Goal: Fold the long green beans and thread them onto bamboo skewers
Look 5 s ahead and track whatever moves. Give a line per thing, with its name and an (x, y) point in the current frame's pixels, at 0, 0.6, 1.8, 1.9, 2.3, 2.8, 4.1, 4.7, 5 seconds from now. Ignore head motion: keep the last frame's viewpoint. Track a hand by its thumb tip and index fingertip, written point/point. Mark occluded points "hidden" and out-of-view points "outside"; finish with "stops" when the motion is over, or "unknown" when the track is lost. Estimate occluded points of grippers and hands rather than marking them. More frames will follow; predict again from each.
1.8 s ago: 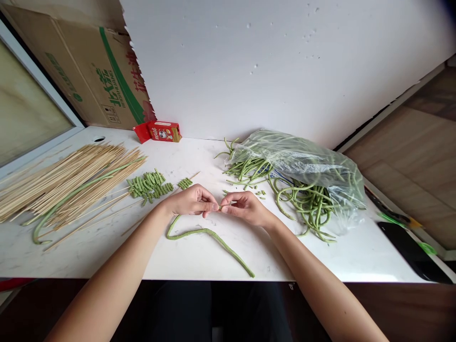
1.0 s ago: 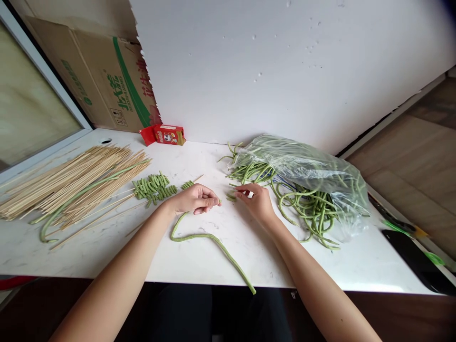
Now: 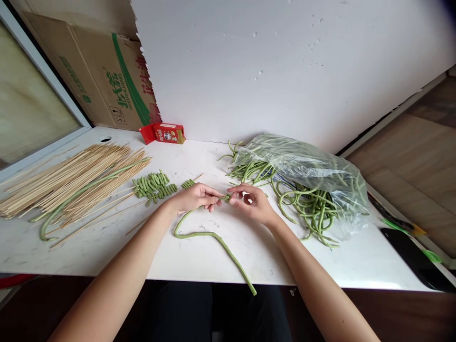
long green bean: (207, 234) (209, 233) (185, 251) (185, 251) (182, 252) (184, 246) stops
left hand: (221, 202)/(224, 199) (224, 201)/(221, 204) (228, 204)/(223, 209) (229, 206)/(224, 210) (229, 214)/(225, 217) (222, 194)/(223, 199) (227, 206)/(224, 206) (228, 214)/(223, 215) (227, 202)/(223, 203)
right hand: (230, 198)/(228, 193) (227, 202)/(225, 199) (228, 203)/(228, 202) (228, 202)/(229, 204) (233, 209)/(232, 212) (233, 193)/(235, 193) (227, 200)/(225, 203) (230, 209)/(230, 212) (234, 193)/(233, 191)

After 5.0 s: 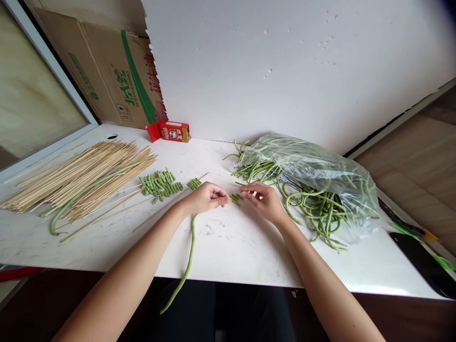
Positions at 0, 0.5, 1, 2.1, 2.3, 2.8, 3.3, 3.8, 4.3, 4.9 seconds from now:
long green bean: (193, 249) (194, 248) (196, 249) (202, 249) (201, 248) (200, 250) (197, 246) (197, 247) (204, 252) (210, 246)
left hand: (235, 203)/(230, 203) (234, 199)/(230, 199) (232, 201)/(233, 193) (233, 201)/(231, 200) (232, 203)/(230, 203) (230, 209)/(231, 211) (227, 196)/(226, 196) (227, 194)/(225, 193) (230, 197)/(231, 193) (233, 199)/(229, 193)
right hand: (242, 193)/(240, 192) (239, 200)/(241, 195) (241, 196)/(239, 189) (235, 202)/(234, 201) (234, 205)/(232, 205) (235, 214)/(234, 213) (246, 189)/(248, 187) (248, 185)/(245, 194) (252, 183)/(241, 192) (240, 193)/(238, 193)

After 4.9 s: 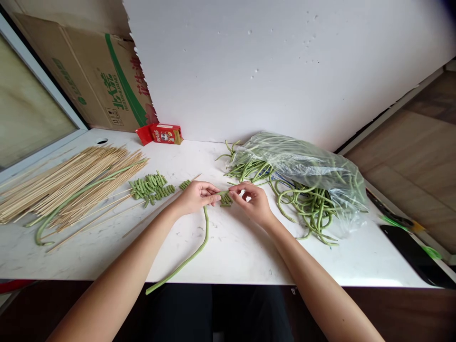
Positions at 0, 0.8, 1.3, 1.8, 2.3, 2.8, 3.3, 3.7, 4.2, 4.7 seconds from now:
left hand: (224, 198)/(221, 193) (224, 205)/(222, 204) (224, 203)/(221, 200) (223, 196)/(219, 194) (225, 202)/(221, 195) (225, 198)/(223, 195) (226, 199)/(225, 200) (226, 200)/(224, 203) (229, 207)/(227, 211) (226, 204)/(223, 209)
right hand: (230, 192)/(229, 193) (226, 204)/(225, 206) (233, 198)/(233, 197) (233, 190)/(234, 198) (224, 200)/(224, 197) (229, 194)/(228, 192) (226, 197)/(227, 200) (227, 198)/(226, 198) (226, 204)/(228, 204) (236, 189)/(234, 188)

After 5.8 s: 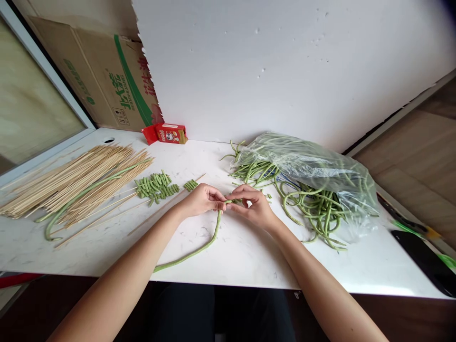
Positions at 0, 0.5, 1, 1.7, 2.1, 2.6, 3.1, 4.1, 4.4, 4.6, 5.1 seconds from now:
long green bean: (208, 244) (208, 223) (206, 219) (206, 222) (202, 219) (203, 219) (209, 215) (214, 218) (215, 215) (214, 219) (209, 224)
left hand: (229, 208)/(226, 205) (233, 211)/(229, 214) (234, 213)/(224, 219) (234, 221)/(228, 229) (231, 212)/(220, 222) (232, 210)/(220, 219) (230, 205)/(221, 216) (231, 217)/(225, 221) (232, 213)/(225, 218) (232, 218)/(228, 222) (229, 223)/(227, 226)
right hand: (228, 206)/(226, 197) (237, 196)/(237, 193) (231, 206)/(231, 207) (232, 216)/(232, 218) (243, 193)/(240, 190) (245, 185)/(244, 195) (241, 188)/(238, 194) (230, 213)/(230, 211) (230, 210)/(231, 208) (231, 214)/(232, 214) (246, 209)/(244, 210)

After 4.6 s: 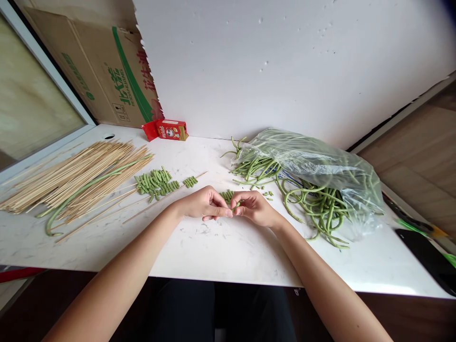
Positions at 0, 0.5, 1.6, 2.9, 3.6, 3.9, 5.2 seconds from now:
long green bean: (214, 216) (209, 220) (218, 211) (215, 214) (203, 205) (226, 199) (226, 202)
left hand: (232, 215)/(229, 219) (229, 220)/(227, 222) (229, 211)/(231, 210) (227, 220)/(224, 222) (225, 201)/(229, 201) (228, 202)/(229, 199) (231, 203)/(228, 206)
right hand: (232, 211)/(232, 211) (246, 206)/(245, 207) (232, 207)/(228, 196) (238, 214)/(237, 218) (247, 190)/(248, 194) (242, 187)/(241, 190) (233, 201)/(232, 201)

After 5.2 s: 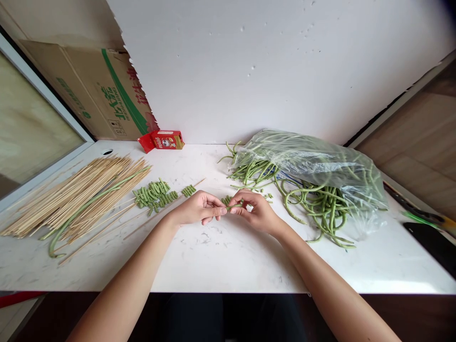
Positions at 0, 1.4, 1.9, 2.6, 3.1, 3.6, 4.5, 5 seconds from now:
long green bean: (224, 210) (220, 208) (228, 211) (229, 208) (230, 211) (228, 209) (219, 199) (223, 205)
left hand: (228, 212)/(226, 214) (225, 211)/(225, 214) (227, 216)/(231, 210) (228, 210)/(227, 212) (231, 215)/(228, 219) (230, 212)/(227, 215) (223, 202)/(227, 200) (226, 210)/(228, 196)
right hand: (230, 209)/(229, 208) (244, 195)/(252, 210) (230, 212)/(228, 206) (228, 211)/(227, 207) (228, 209)/(229, 213) (227, 209)/(228, 209) (245, 193)/(242, 192) (241, 193)/(248, 203)

